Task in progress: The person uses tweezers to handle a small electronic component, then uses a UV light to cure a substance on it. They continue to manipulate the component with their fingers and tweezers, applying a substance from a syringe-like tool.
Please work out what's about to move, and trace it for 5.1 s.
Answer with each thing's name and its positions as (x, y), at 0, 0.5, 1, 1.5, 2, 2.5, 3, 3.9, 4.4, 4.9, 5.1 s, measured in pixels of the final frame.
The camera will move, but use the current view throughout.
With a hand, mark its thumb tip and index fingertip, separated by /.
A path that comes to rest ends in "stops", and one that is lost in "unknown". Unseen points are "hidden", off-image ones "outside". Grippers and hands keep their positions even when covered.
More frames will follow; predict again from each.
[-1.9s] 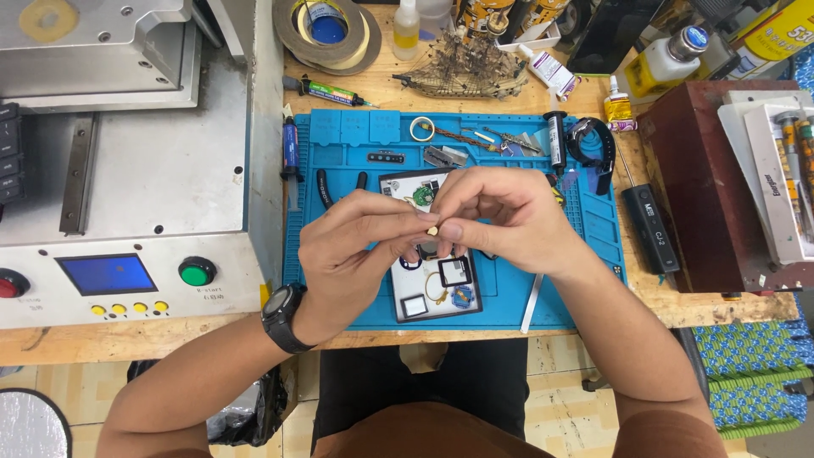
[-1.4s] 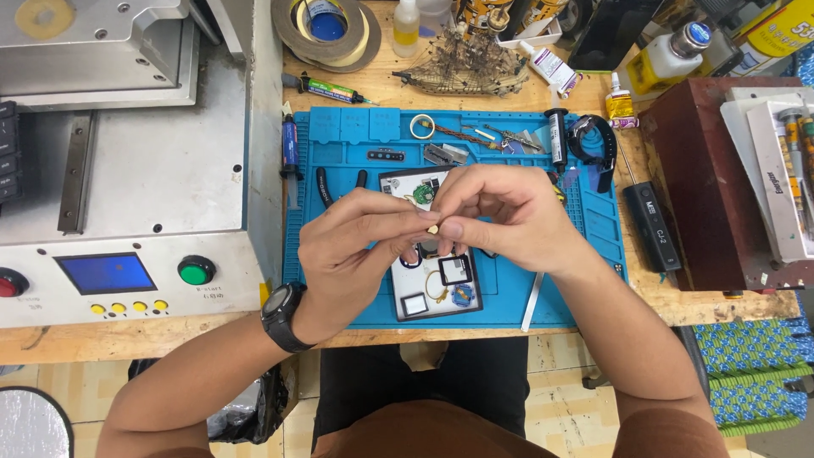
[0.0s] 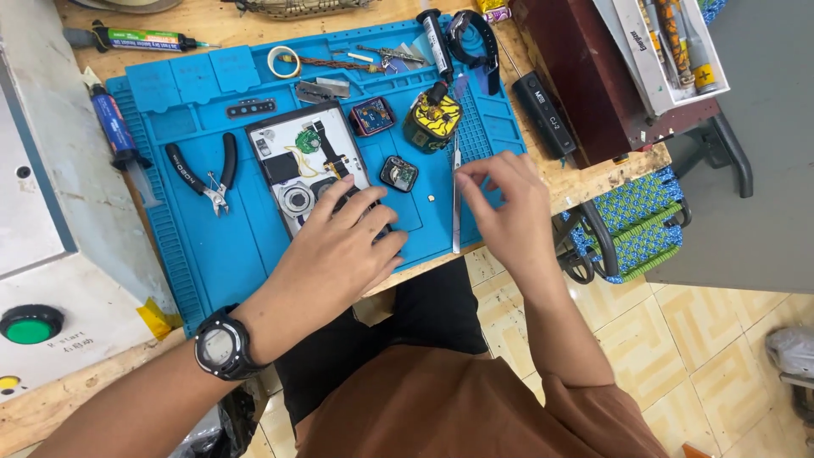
black syringe with white label: (436, 45) (436, 45) (468, 35) (511, 21) (591, 137) (607, 197) (617, 226) (651, 254) (600, 254) (544, 249) (551, 261)
silver metal tweezers: (457, 197) (457, 197) (457, 197) (457, 197) (457, 197) (457, 197) (457, 170) (472, 114) (479, 156) stops
left hand: (399, 254)/(397, 238) (394, 266)/(387, 243) (392, 264)/(387, 244) (395, 268)/(391, 245) (408, 271)/(403, 243) (483, 261)/(477, 245) (477, 208)/(473, 187) (486, 157)/(489, 131) unknown
right hand: (458, 177)/(457, 179) (422, 24)/(438, 5) (418, 39)/outside outside (617, 116)/(591, 104) (645, 183)/(609, 185) (658, 227)/(614, 210) (659, 255)/(642, 233) (588, 250)/(587, 233) (522, 239)/(534, 226) (531, 245)/(546, 243)

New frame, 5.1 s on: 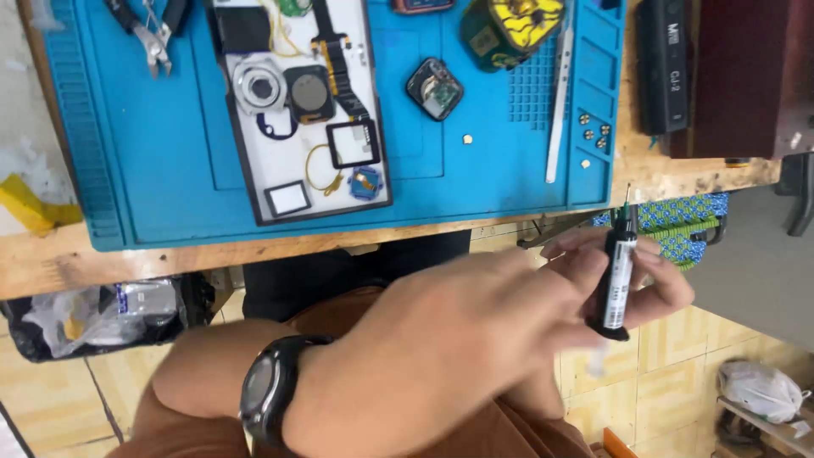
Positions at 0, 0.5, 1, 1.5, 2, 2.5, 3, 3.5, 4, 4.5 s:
black syringe with white label: (618, 280) (523, 270) (504, 261) (487, 276) (505, 253) (502, 253) (496, 267) (514, 276) (520, 277) (519, 279)
silver metal tweezers: (560, 99) (560, 99) (560, 99) (575, 17) (637, 206) (627, 158) (680, 226) (651, 257) (640, 301) (624, 300)
left hand: (595, 346)/(562, 311) (518, 248)/(527, 221) (499, 240)/(503, 219) (494, 257)/(496, 232) (499, 254)/(514, 231) (495, 257)/(509, 235) (498, 284)/(505, 239) (517, 293)/(535, 257) (519, 289)/(541, 254) (520, 297)/(537, 256)
right hand: (605, 254)/(632, 260) (514, 267)/(538, 254) (599, 207)/(599, 189) (575, 90)/(572, 40) (654, 205)/(691, 198) (641, 166)/(690, 157) (676, 217)/(733, 221) (722, 292)/(666, 228) (670, 307)/(618, 274) (646, 306)/(599, 275)

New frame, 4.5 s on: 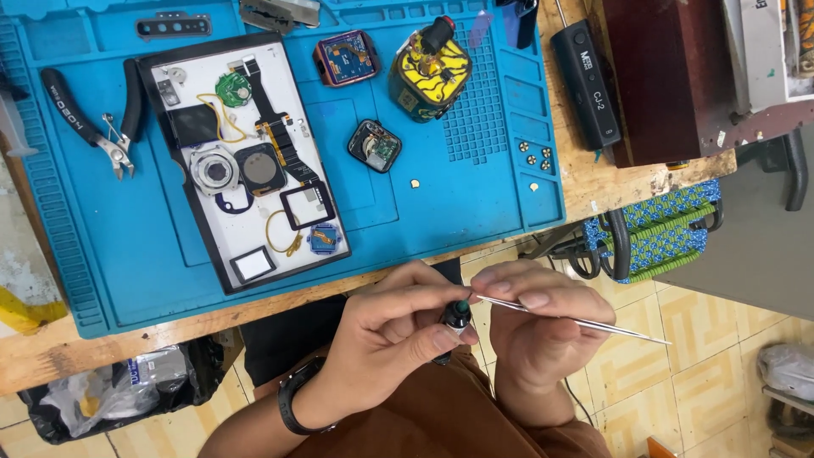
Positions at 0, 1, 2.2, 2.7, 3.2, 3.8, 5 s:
black syringe with white label: (454, 318) (454, 316) (454, 317) (453, 318) (453, 317) (453, 317) (539, 169)
silver metal tweezers: (571, 319) (569, 319) (569, 319) (569, 318) (570, 315) (570, 315) (726, 326)
left hand: (455, 335)/(469, 293) (455, 334)/(467, 294) (460, 338)/(468, 297) (457, 336)/(467, 299) (455, 335)/(468, 297) (454, 336)/(465, 296) (575, 146)/(528, 117)
right hand: (567, 330)/(526, 304) (556, 327)/(519, 300) (561, 330)/(521, 300) (562, 327)/(522, 298) (558, 321)/(521, 297) (558, 320)/(521, 297) (739, 324)/(703, 287)

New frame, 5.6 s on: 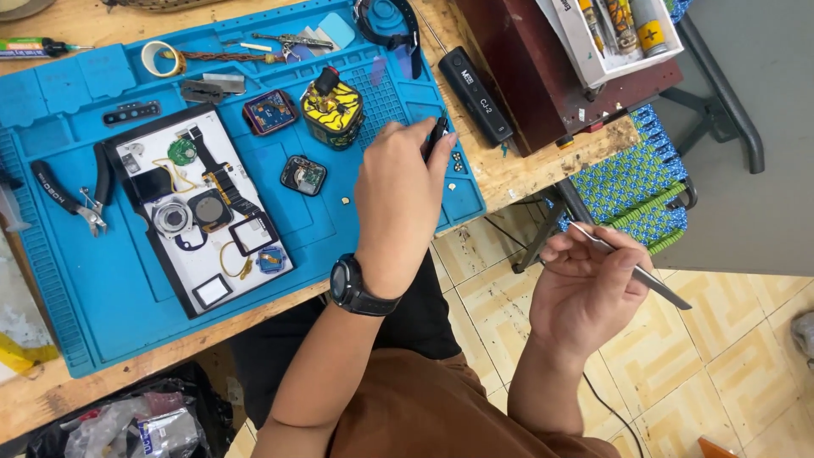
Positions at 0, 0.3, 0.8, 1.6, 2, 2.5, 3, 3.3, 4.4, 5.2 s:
tiny gold electronic component: (345, 200) (345, 200) (345, 200) hidden hidden hidden hidden hidden (345, 293) (320, 296)
black syringe with white label: (436, 137) (443, 142) (428, 160) stops
silver metal tweezers: (631, 267) (630, 265) (602, 255) (559, 259) (559, 260) (508, 260) (439, 224) (444, 250) (463, 272) (405, 298)
left hand: (452, 133)/(429, 122) (457, 146)/(433, 127) (348, 211)/(333, 201) (357, 204)/(348, 209) (347, 199)/(342, 204) (359, 269)/(367, 267) (342, 305)/(356, 294) (354, 295)/(356, 285) (333, 294)/(334, 284) (296, 291)/(303, 283)
right hand: (634, 257)/(604, 234) (632, 255)/(601, 234) (597, 245)/(571, 232) (556, 249)/(527, 234) (553, 248)/(525, 233) (504, 250)/(471, 242) (455, 222)/(419, 203) (452, 255)/(423, 226) (481, 282)/(434, 258) (392, 311)/(368, 300)

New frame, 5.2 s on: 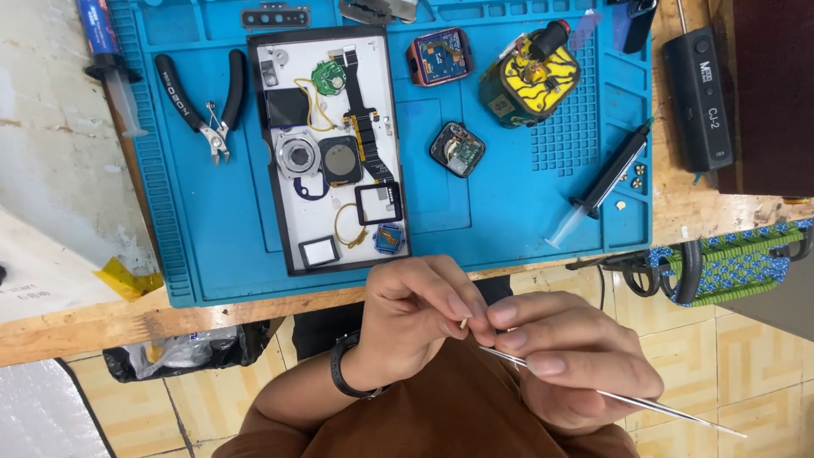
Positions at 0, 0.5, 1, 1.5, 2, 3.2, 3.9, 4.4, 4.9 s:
silver metal tweezers: (610, 393) (598, 391) (592, 391) stops
right hand: (594, 408)/(540, 362) (572, 402)/(529, 354) (558, 397)/(519, 351) (549, 387)/(519, 352) (550, 386)/(519, 353) (550, 389)/(518, 351) (556, 387)/(523, 348) (546, 385)/(519, 354) (547, 388)/(518, 354)

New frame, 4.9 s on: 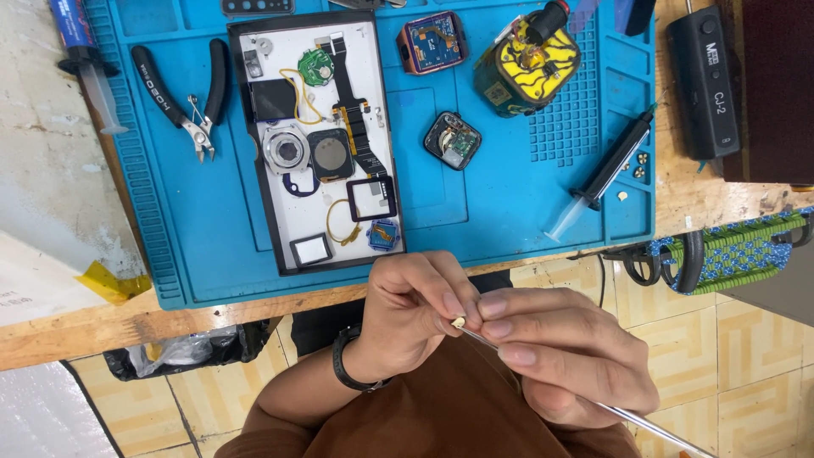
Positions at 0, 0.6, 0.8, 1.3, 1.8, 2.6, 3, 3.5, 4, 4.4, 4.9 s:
tiny gold electronic component: (458, 322) (458, 323) (457, 323) (457, 323) (460, 322) (459, 321) (458, 322) (459, 320) (459, 318) (481, 323) (451, 307)
silver metal tweezers: (590, 399) (594, 400) (595, 400) (598, 401) (597, 399) (594, 399) (593, 400) (592, 399) (594, 396) (634, 389) (645, 374)
left hand: (451, 325)/(452, 312) (451, 325)/(452, 313) (451, 325)/(453, 313) (450, 326)/(455, 312) (453, 326)/(454, 313) (452, 326)/(452, 312) (451, 325)/(452, 312) (453, 324)/(453, 310) (453, 323)/(452, 310) (474, 325)/(476, 313) (443, 306)/(442, 291)
right hand: (543, 391)/(513, 355) (550, 394)/(514, 356) (548, 391)/(513, 355) (551, 391)/(516, 356) (557, 397)/(517, 352) (550, 396)/(514, 354) (549, 395)/(514, 353) (548, 394)/(513, 352) (554, 391)/(514, 349) (619, 401)/(561, 345) (619, 388)/(546, 323)

